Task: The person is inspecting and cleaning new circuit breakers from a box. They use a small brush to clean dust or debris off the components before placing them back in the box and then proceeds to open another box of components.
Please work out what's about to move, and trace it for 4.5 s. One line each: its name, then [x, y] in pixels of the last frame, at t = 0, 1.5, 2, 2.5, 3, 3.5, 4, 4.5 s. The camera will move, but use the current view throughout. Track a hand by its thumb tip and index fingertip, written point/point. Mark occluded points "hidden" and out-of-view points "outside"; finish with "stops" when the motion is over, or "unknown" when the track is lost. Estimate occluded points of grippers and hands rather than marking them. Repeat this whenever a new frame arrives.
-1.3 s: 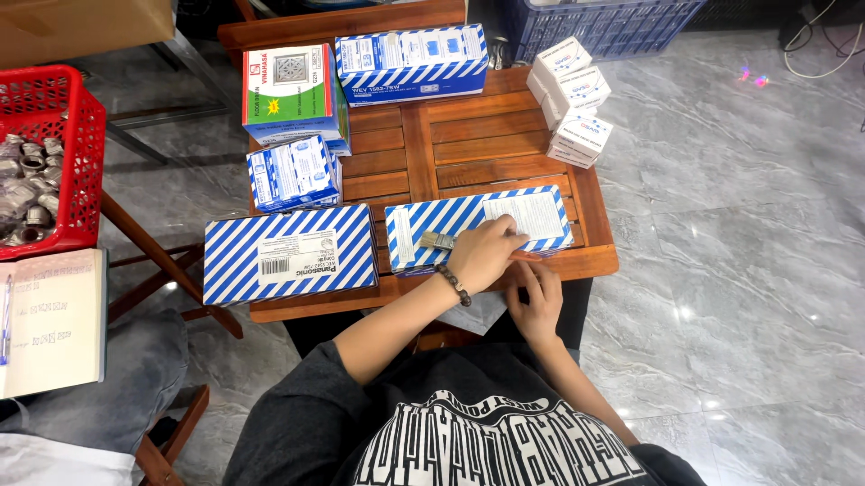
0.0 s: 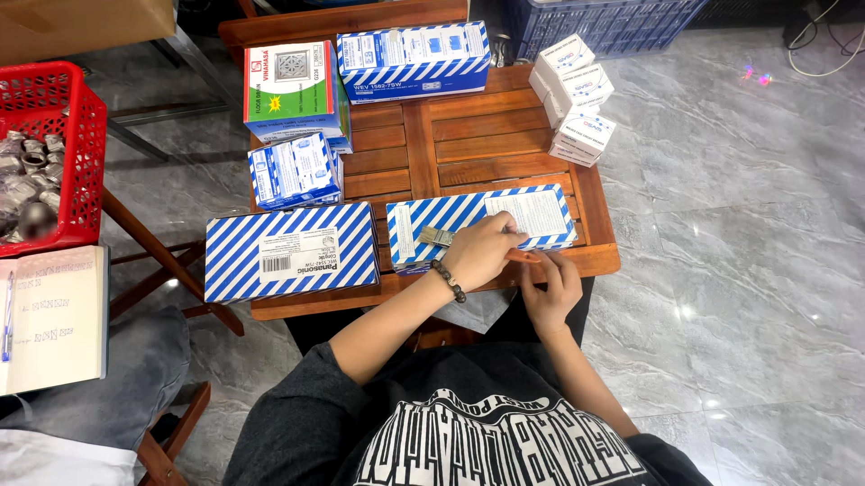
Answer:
small brush with orange handle: [468, 244] [407, 263] [425, 277] [364, 229] [400, 257] [417, 243] [433, 209] [470, 225]
left hand: [505, 257]/[523, 240] [445, 270]/[449, 258] [443, 276]/[440, 255] [395, 221]/[395, 224] [431, 222]/[404, 257] [444, 217]/[427, 239] [467, 204]/[450, 221] [497, 212]/[481, 230]
right hand: [529, 258]/[538, 248] [469, 260]/[467, 254] [459, 270]/[463, 256] [463, 267]/[464, 263] [464, 261]/[465, 259] [458, 251]/[458, 249] [457, 251]/[458, 253] [457, 267]/[451, 254]

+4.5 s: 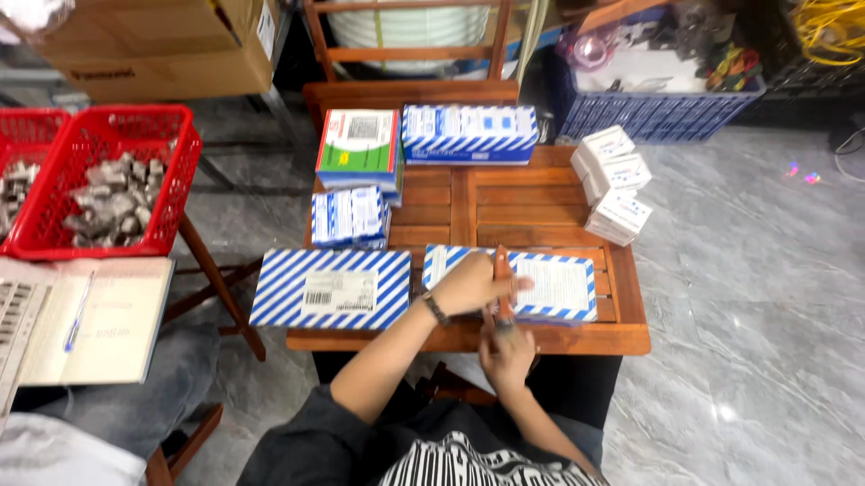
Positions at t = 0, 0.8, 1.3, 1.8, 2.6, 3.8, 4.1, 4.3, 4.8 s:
small brush with orange handle: [503, 288] [552, 294] [581, 297] [568, 363] hidden [392, 227] [516, 226] [541, 197] [569, 219]
long blue-striped Panasonic circuit breaker box: [510, 283] [510, 283] [510, 283] [510, 283] [508, 282] [505, 239] stops
left hand: [530, 279]/[513, 294] [580, 281]/[550, 291] [616, 281]/[588, 291] [593, 340]/[580, 352] [428, 303]/[433, 282] [435, 204]/[425, 197] [516, 178]/[528, 197] [574, 202]/[572, 194] [595, 227]/[580, 237]
right hand: [484, 325]/[481, 312] [467, 348]/[484, 311] [465, 348]/[480, 316] [455, 348]/[472, 334] [571, 313]/[584, 296] [554, 275]/[581, 198] [550, 275]/[571, 202] [548, 273]/[573, 201] [550, 273]/[567, 208]

